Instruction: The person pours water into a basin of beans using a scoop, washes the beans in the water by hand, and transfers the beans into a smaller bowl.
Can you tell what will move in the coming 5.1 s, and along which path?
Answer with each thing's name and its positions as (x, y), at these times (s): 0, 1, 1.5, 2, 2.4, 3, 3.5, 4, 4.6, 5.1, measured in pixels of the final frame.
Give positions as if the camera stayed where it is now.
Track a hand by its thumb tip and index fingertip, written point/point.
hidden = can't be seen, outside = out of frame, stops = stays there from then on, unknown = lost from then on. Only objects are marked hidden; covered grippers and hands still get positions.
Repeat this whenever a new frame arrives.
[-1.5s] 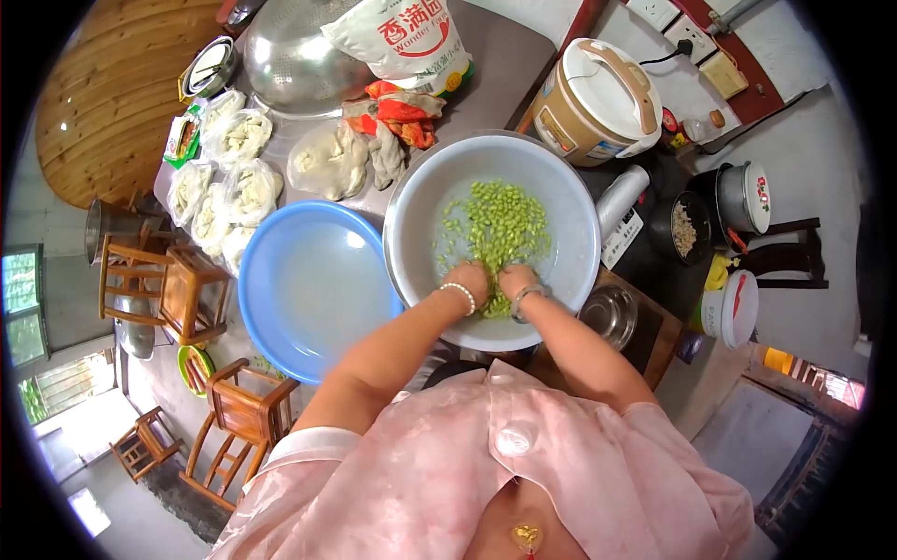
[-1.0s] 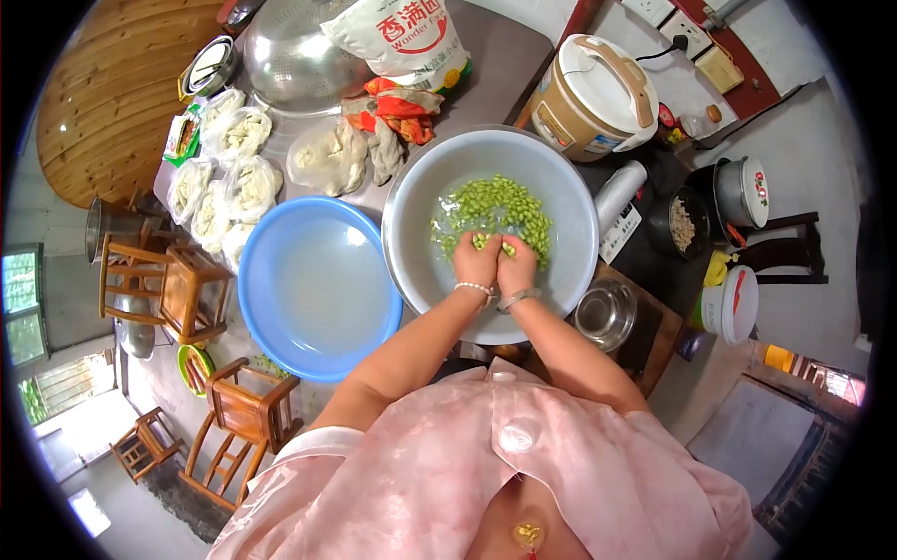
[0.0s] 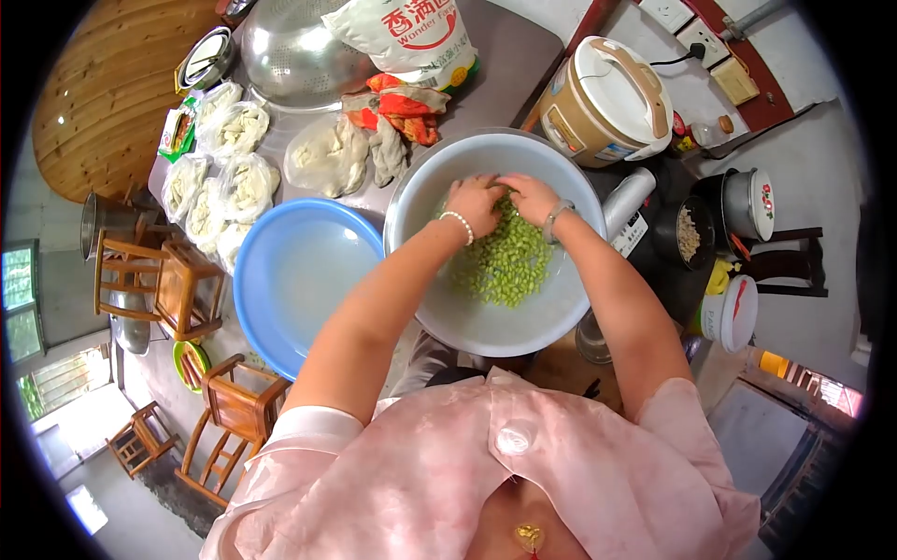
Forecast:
handful of green beans: (506, 221) (501, 273) (502, 268) (502, 282) (506, 287) (506, 292) (503, 286) (505, 282) (505, 293) (610, 328)
left hand: (498, 212)/(502, 195) (496, 270)/(490, 272) (493, 248)/(512, 250) (498, 260)/(512, 260) (499, 266)/(512, 266) (496, 267)/(510, 265) (491, 261)/(505, 260) (497, 260)/(512, 259) (494, 278)/(508, 276) (605, 304)/(617, 309)
right hand: (510, 194)/(497, 177) (508, 264)/(504, 265) (506, 270)/(502, 258) (501, 288)/(498, 276) (505, 282)/(502, 275) (505, 283)/(504, 276) (501, 280)/(499, 272) (504, 272)/(506, 271) (508, 283)/(507, 286) (625, 310)/(620, 310)

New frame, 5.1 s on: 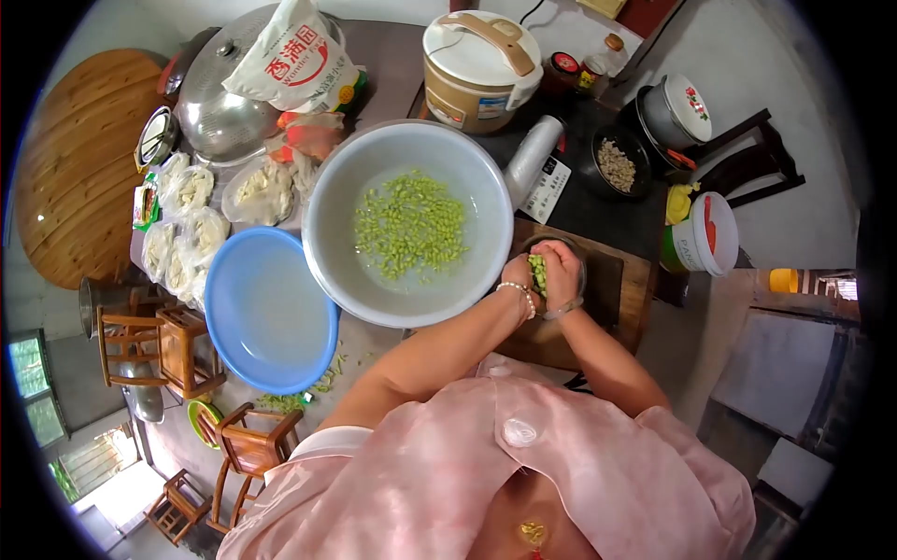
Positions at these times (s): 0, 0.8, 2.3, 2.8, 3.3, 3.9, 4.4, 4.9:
handful of green beans: hidden hidden hidden (396, 201) (406, 220) (429, 252) (435, 257) (405, 245)
left hand: (529, 251)/(543, 253) (555, 280)/(553, 270) (416, 252)/(424, 244) (379, 191)/(383, 180) (391, 209)/(390, 206) (422, 256)/(419, 251) (423, 256)/(424, 258) (394, 230)/(410, 224)
right hand: (543, 248)/(537, 250) (569, 265)/(562, 252) (452, 230)/(445, 222) (392, 174)/(385, 169) (409, 195)/(411, 190) (433, 241)/(436, 239) (437, 251)/(438, 253) (399, 243)/(400, 237)

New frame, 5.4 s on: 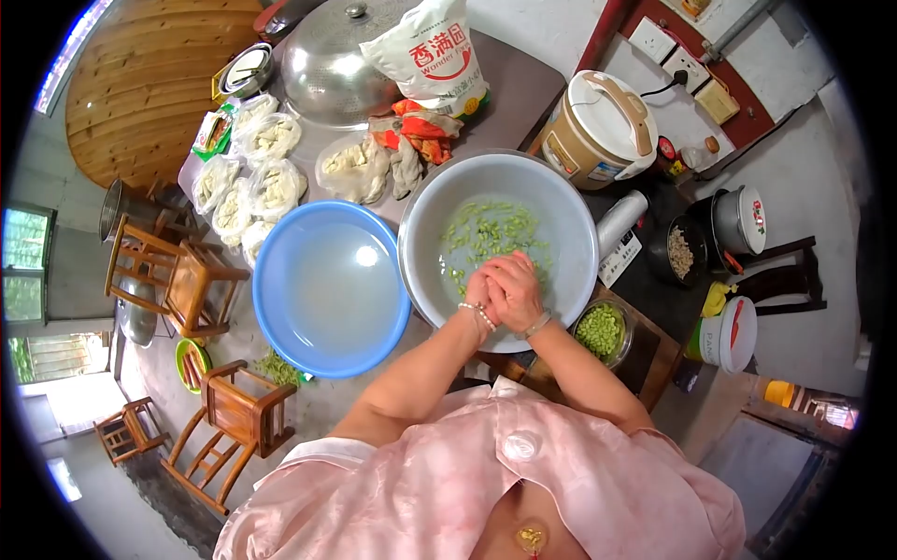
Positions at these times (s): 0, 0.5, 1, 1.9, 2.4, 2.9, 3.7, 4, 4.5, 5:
handful of green beans: (496, 284) (515, 274) (512, 286) (526, 279) (528, 285) (645, 329) (640, 347) (637, 351) (629, 335) (629, 335)
left hand: (499, 263)/(513, 263) (504, 254)/(516, 255) (504, 266)/(515, 265) (496, 265)/(509, 262) (494, 275)/(509, 275) (603, 303)/(613, 305) (608, 326)/(604, 329) (608, 342)/(613, 335) (617, 344)/(621, 337) (615, 329)/(616, 330)
right hand: (492, 280)/(491, 273) (506, 261)/(508, 258) (500, 273)/(502, 270) (504, 268)/(504, 269) (503, 275)/(504, 277) (616, 305)/(616, 305) (621, 322)/(614, 318) (613, 336)/(612, 319) (612, 341)/(613, 329) (616, 341)/(615, 327)

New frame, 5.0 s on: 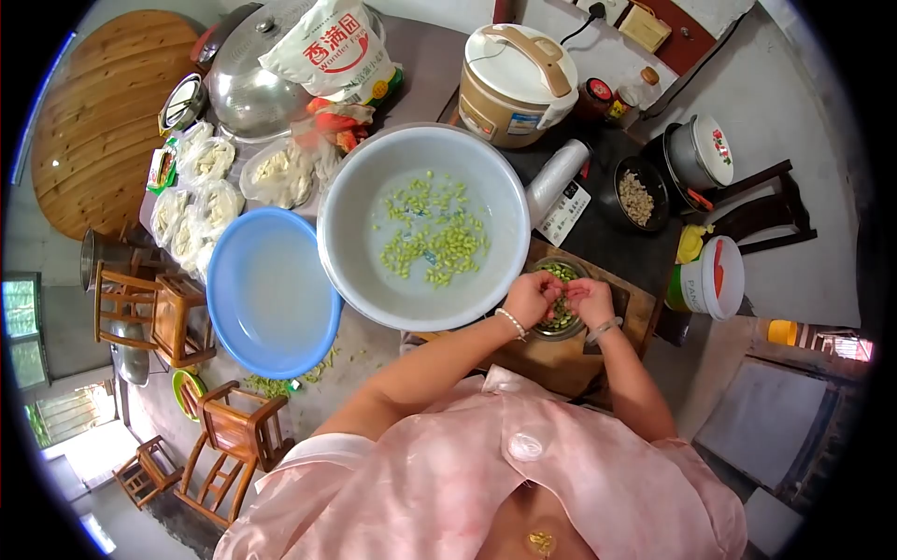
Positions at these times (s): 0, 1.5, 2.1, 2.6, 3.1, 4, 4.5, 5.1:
handful of green beans: hidden (428, 227) (444, 260) (445, 272) (426, 268) (441, 251) (440, 250) (458, 252)
left hand: (558, 289)/(560, 289) (412, 194)/(413, 189) (425, 246)/(424, 242) (438, 271)/(436, 276) (424, 246)/(439, 246) (427, 230)/(434, 230) (425, 224)/(443, 228) (401, 249)/(397, 252)
right hand: (569, 301)/(565, 287) (426, 186)/(426, 183) (449, 236)/(452, 233) (449, 268)/(454, 270) (426, 257)/(420, 254) (465, 223)/(437, 225) (452, 222)/(444, 219) (464, 228)/(453, 229)

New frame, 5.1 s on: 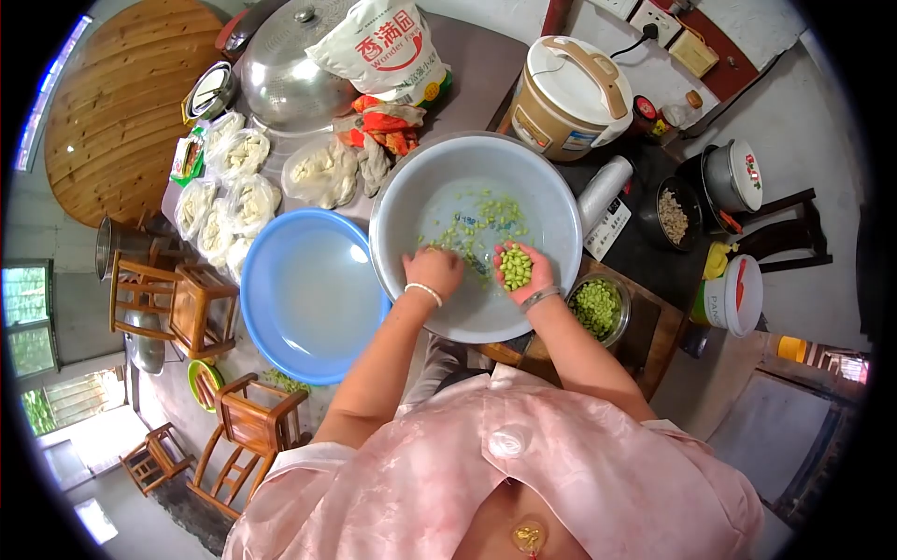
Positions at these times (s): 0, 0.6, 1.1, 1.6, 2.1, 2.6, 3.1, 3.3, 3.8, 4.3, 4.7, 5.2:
handful of green beans: (514, 266) (530, 267) (622, 306) (594, 312) (594, 312) hidden hidden hidden hidden hidden hidden hidden
handful of green beans: hidden hidden hidden hidden hidden hidden hidden hidden (494, 251) (506, 282) (498, 277) (485, 273)
left hand: (457, 260)/(451, 262) (467, 289)/(464, 286) (472, 281)/(475, 276) (479, 287)/(484, 284) (477, 291)/(483, 289) (433, 262)/(445, 246) (433, 224)/(433, 204) (438, 224)/(440, 206) (457, 246)/(469, 233) (490, 289)/(494, 275) (485, 263)/(492, 271) (477, 249)/(489, 255)
right hand: (521, 243)/(509, 243) (537, 241)/(525, 243) (629, 282)/(620, 283) (612, 305)/(608, 300) (608, 325)/(599, 301) (568, 298)/(557, 291) (503, 192)/(502, 179) (480, 198)/(477, 189) (494, 232)/(486, 230) (507, 268)/(504, 269) (504, 274)/(500, 269) (506, 262)/(496, 249)

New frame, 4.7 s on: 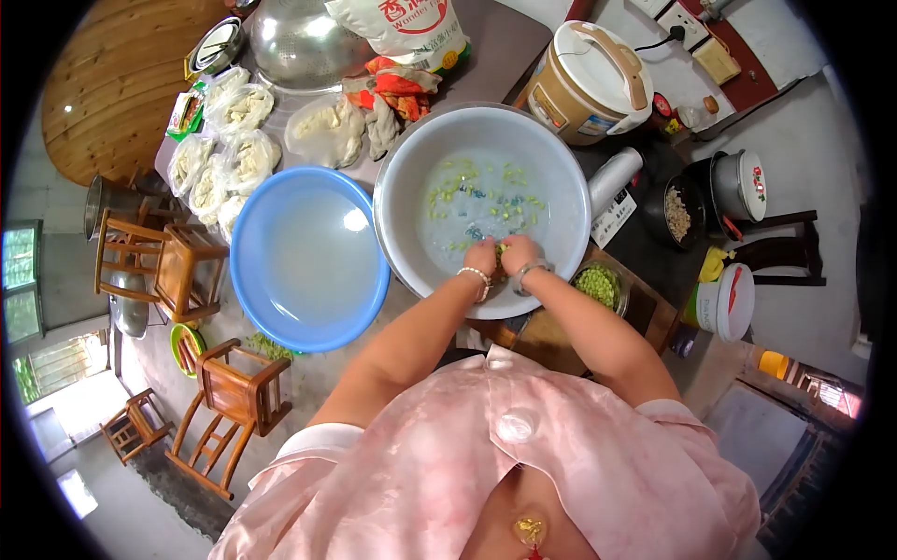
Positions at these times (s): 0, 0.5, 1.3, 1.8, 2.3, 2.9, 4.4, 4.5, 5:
handful of green beans: (500, 253) (490, 248) (516, 245) (512, 260) (561, 265) (597, 297) hidden hidden hidden
small handful of green beans: hidden hidden hidden hidden hidden hidden (487, 191) (485, 197) (452, 213)
left hand: (489, 238)/(494, 247) (483, 222)/(495, 229) (525, 234)/(536, 228) (446, 217)/(452, 207) (484, 272)/(480, 260) (490, 268)/(491, 267) (480, 182)/(481, 182) (474, 177)/(481, 188) (467, 192)/(464, 210)
right hand: (508, 251)/(504, 245) (515, 237)/(506, 223) (524, 216)/(500, 215) (509, 231)/(495, 238) (558, 238)/(551, 248) (609, 289)/(605, 281) (491, 194)/(481, 178) (493, 199)/(480, 183) (519, 195)/(510, 176)

